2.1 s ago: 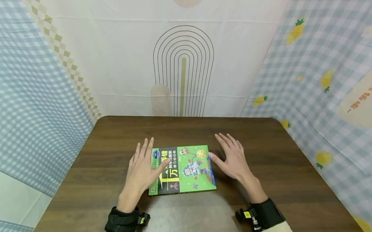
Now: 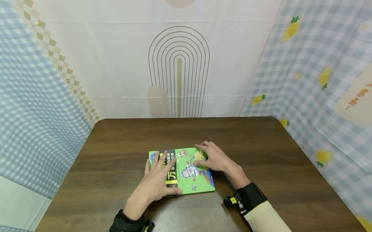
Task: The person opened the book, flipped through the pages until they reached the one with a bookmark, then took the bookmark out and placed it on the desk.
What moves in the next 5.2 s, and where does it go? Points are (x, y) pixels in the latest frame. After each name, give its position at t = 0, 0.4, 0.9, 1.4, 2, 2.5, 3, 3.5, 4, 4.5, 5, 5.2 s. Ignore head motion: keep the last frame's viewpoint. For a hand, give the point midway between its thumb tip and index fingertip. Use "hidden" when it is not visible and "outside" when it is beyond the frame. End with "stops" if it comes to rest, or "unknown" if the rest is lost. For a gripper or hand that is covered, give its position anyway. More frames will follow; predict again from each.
green children's book: (181, 171) (181, 171) (181, 170) (179, 164) (179, 163) (178, 162) (179, 161) (184, 159) (186, 156) stops
left hand: (180, 174) (183, 178) (182, 177) (173, 170) (167, 172) (168, 180) (167, 177) (169, 167) (171, 157) (176, 153) (177, 151) (177, 151)
right hand: (195, 154) (195, 154) (196, 154) (199, 153) (200, 152) (200, 152) (202, 157) (206, 162) (205, 164) (203, 167) stops

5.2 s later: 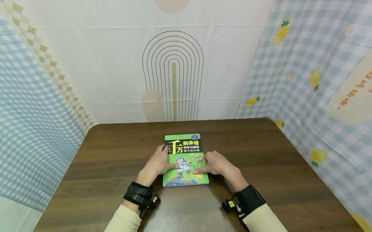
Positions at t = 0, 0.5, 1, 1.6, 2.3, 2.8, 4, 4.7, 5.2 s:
right hand: (200, 170) (200, 170) (201, 170) (201, 170) (200, 157) (202, 151) (201, 146) (194, 143) (190, 144)

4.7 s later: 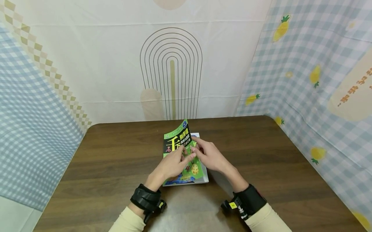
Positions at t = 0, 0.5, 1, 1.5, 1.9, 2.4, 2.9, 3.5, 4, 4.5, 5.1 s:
left hand: (193, 154) (192, 153) (190, 150) (191, 151) (190, 150) (189, 151) (187, 151) (182, 146) (174, 139) (174, 135) (172, 134)

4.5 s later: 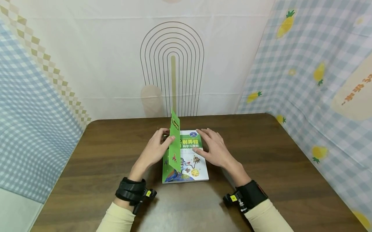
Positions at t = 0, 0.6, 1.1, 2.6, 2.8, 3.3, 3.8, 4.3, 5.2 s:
green children's book: (183, 155) (183, 155) (182, 155) (174, 154) (173, 154) (172, 154) (170, 154) (168, 154) (166, 154)
left hand: (174, 133) (172, 131) (171, 130) (150, 135) (149, 136) (151, 135) (145, 135) (143, 136) (142, 145)

